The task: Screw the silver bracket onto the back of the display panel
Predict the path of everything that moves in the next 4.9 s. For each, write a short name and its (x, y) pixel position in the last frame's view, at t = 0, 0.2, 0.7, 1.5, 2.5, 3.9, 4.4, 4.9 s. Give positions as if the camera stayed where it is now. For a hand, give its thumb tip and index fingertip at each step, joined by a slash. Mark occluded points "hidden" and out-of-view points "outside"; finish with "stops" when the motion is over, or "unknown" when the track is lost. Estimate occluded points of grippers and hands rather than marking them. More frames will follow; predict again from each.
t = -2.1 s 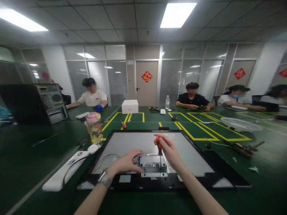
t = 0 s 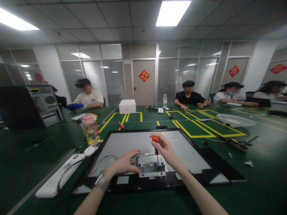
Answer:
orange and black screwdriver: (157, 152) (157, 151) (149, 153) (149, 154) (148, 154) stops
right hand: (153, 141)/(150, 138) (153, 142)/(150, 134) (151, 145)/(151, 138) (150, 146)/(151, 144) (153, 143)/(147, 138) (150, 147)/(148, 138) (149, 150)/(147, 137) (148, 151)/(147, 138)

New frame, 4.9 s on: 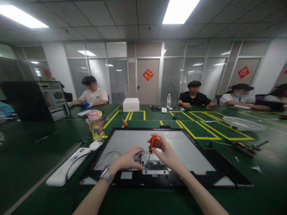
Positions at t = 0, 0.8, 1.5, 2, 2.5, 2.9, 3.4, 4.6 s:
orange and black screwdriver: (151, 150) (152, 151) (151, 152) (152, 150) (168, 135) (176, 155) hidden (160, 139)
right hand: (152, 149)/(151, 137) (152, 147)/(152, 136) (152, 147)/(150, 137) (153, 147)/(152, 138) (170, 140)/(171, 140) (181, 158)/(179, 157) (168, 168)/(164, 154) (164, 141)/(166, 139)

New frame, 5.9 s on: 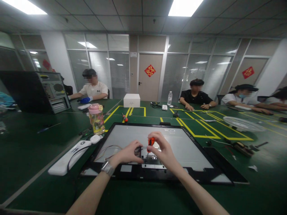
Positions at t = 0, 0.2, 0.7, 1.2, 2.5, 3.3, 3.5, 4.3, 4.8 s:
right hand: (149, 143)/(149, 139) (151, 136)/(147, 133) (152, 137)/(148, 133) (154, 143)/(152, 135) (155, 143)/(151, 132) (154, 144)/(153, 133) (155, 144)/(153, 133) (154, 145)/(152, 132) (153, 144)/(153, 132)

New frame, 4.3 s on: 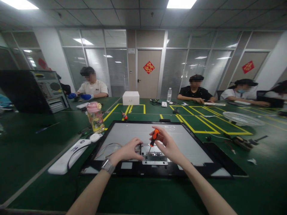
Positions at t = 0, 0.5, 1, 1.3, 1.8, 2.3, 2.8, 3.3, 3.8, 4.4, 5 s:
orange and black screwdriver: (152, 143) (153, 143) (153, 144) (153, 143) (170, 127) (177, 140) (185, 145) stops
silver metal bracket: (155, 154) (155, 154) (155, 154) (155, 154) (155, 154) (155, 154) (154, 154) (154, 146) (153, 147) (154, 153) (154, 154)
left hand: (143, 160)/(145, 146) (143, 160)/(145, 146) (143, 160)/(145, 146) (143, 160)/(145, 146) (143, 161)/(145, 147) (142, 159)/(144, 146) (143, 160)/(143, 146) (144, 149)/(145, 139) (144, 149)/(145, 140) (142, 158)/(143, 144) (145, 158)/(147, 145)
right hand: (154, 142)/(152, 129) (153, 142)/(153, 129) (153, 142)/(153, 130) (154, 142)/(152, 129) (173, 125)/(178, 112) (182, 142)/(176, 139) (166, 160)/(161, 147) (164, 150)/(160, 139) (163, 151)/(160, 140) (167, 159)/(164, 145) (166, 160)/(162, 147)

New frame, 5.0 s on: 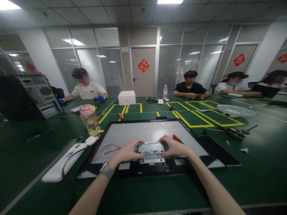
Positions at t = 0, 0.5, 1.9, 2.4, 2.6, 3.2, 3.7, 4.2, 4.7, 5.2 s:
left hand: (142, 157)/(144, 144) (150, 152)/(154, 145) (148, 153)/(154, 151) (146, 155)/(151, 156) (146, 156)/(148, 160) (142, 157)/(146, 162) (142, 157)/(144, 163) (148, 158)/(154, 154) (157, 165)/(161, 160) (157, 165)/(163, 157)

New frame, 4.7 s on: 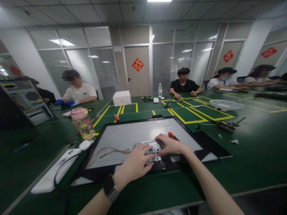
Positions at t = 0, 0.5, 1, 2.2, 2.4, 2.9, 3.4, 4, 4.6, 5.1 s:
orange and black screwdriver: (176, 139) (176, 139) (176, 140) (147, 139) (148, 140) (150, 141) (152, 141) (151, 143) stops
left hand: (153, 164)/(157, 158) (153, 164)/(159, 156) (149, 151)/(152, 145) (147, 134)/(139, 124) (147, 135)/(140, 124) (151, 139)/(147, 128) (155, 141)/(151, 132) (150, 136)/(149, 132) (144, 132)/(149, 129) (144, 130)/(148, 128)
right hand: (160, 156)/(154, 143) (160, 156)/(154, 143) (175, 141)/(180, 142) (159, 141)/(157, 140) stops

